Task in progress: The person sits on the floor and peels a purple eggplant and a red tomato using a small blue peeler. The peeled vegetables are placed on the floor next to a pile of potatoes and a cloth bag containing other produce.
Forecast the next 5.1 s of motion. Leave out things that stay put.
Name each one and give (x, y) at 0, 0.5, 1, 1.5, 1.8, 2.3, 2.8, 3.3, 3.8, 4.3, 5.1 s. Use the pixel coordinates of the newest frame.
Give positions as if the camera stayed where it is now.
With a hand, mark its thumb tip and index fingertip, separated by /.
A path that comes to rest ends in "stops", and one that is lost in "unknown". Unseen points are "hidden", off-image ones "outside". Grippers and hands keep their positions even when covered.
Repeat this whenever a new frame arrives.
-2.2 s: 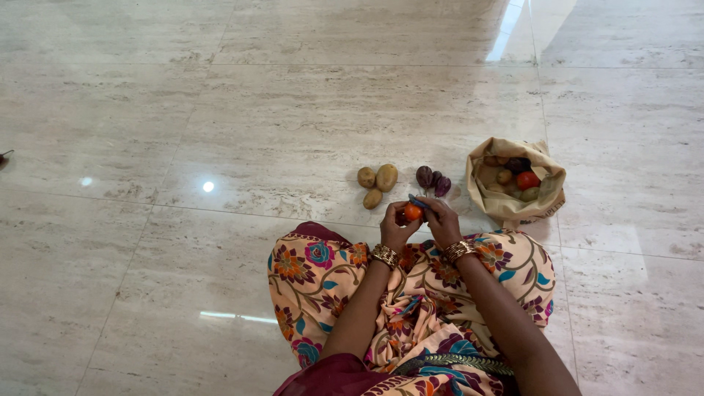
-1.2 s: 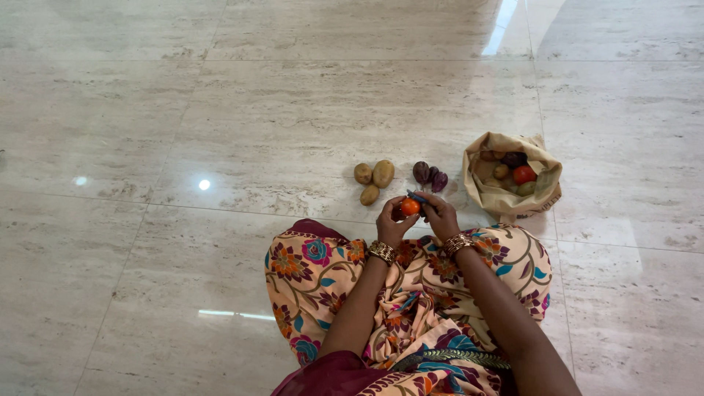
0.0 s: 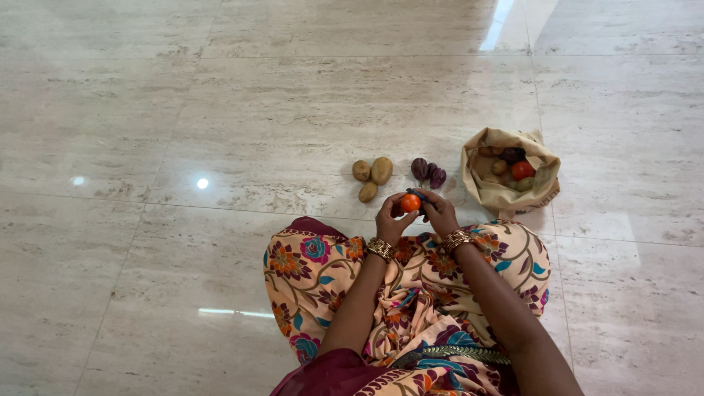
small red tomato: (409, 202) (394, 201) (410, 204) (396, 199) (401, 205) (405, 208) (407, 212) (404, 208) (400, 208) (403, 206) (413, 211)
small blue peeler: (418, 195) (402, 199) (418, 196) (404, 201) (409, 199) (411, 201) (410, 201) (411, 201) (408, 201) (411, 200) (421, 202)
left hand: (417, 212)/(405, 194) (407, 205)/(396, 192) (418, 213)/(406, 195) (404, 206)/(393, 193) (411, 212)/(399, 197) (414, 214)/(401, 199) (417, 216)/(405, 201) (413, 215)/(401, 200) (411, 214)/(399, 199) (412, 213)/(400, 198) (420, 220)/(409, 202)
right hand: (423, 201)/(415, 189) (414, 212)/(403, 200) (424, 202)/(416, 189) (416, 216)/(404, 204) (422, 210)/(411, 199) (424, 211)/(413, 199) (422, 212)/(412, 201) (423, 211)/(413, 199) (421, 214)/(410, 202) (424, 210)/(413, 200) (427, 206)/(417, 196)

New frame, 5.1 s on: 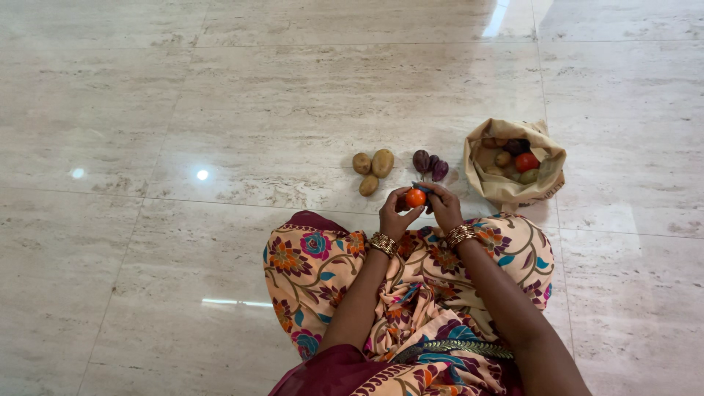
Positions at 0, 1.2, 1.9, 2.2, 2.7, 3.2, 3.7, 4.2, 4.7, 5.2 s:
small red tomato: (415, 198) (402, 193) (413, 196) (402, 192) (401, 193) (404, 191) (403, 195) (403, 193) (400, 196) (405, 194)
small blue peeler: (422, 189) (408, 187) (420, 186) (410, 185) (406, 187) (414, 186) (407, 188) (413, 184) (405, 187) (413, 187)
left hand: (422, 207)/(410, 189) (411, 199)/(401, 183) (419, 206)/(411, 187) (409, 198)/(401, 183) stops
right hand: (429, 193)/(418, 183) (423, 198)/(411, 188) (428, 193)/(419, 182) (421, 200)/(414, 182) (419, 200)/(413, 186) (419, 200)/(417, 181) (421, 199)/(414, 186) (421, 197)/(418, 181) (417, 201)/(408, 189) (422, 196)/(415, 182)

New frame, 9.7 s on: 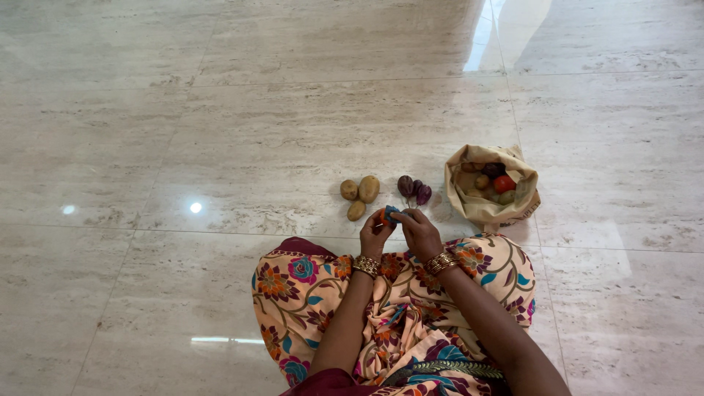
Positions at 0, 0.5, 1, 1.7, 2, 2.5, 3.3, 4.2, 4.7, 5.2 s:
small red tomato: (385, 218) (397, 220) (384, 216) (394, 219) (381, 214) (398, 218) (387, 216) (387, 212) (400, 221) (384, 216)

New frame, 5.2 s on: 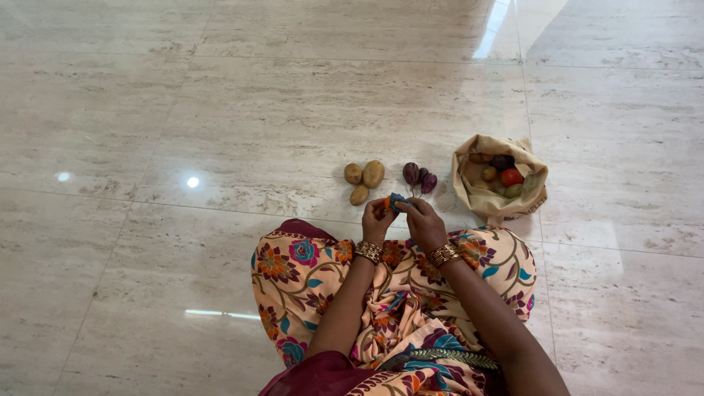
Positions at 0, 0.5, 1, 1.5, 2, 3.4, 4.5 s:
small red tomato: (389, 204) (401, 204) (398, 204) (388, 200) (403, 208) (395, 207) (389, 209)
small blue peeler: (397, 201) (412, 199) (409, 200) (396, 201) (413, 201) (407, 202) (398, 205)
left hand: (394, 209)/(386, 200) (402, 214)/(395, 199) (404, 214)/(395, 195) (396, 208)/(389, 195) (407, 219)/(398, 199) (401, 216)/(389, 203) (396, 216)/(386, 206)
right hand: (409, 213)/(399, 202) (419, 204)/(412, 194) (417, 207)/(410, 194) (406, 215)/(396, 203) (417, 205)/(409, 196) (413, 211)/(410, 196) (408, 217)/(402, 203)

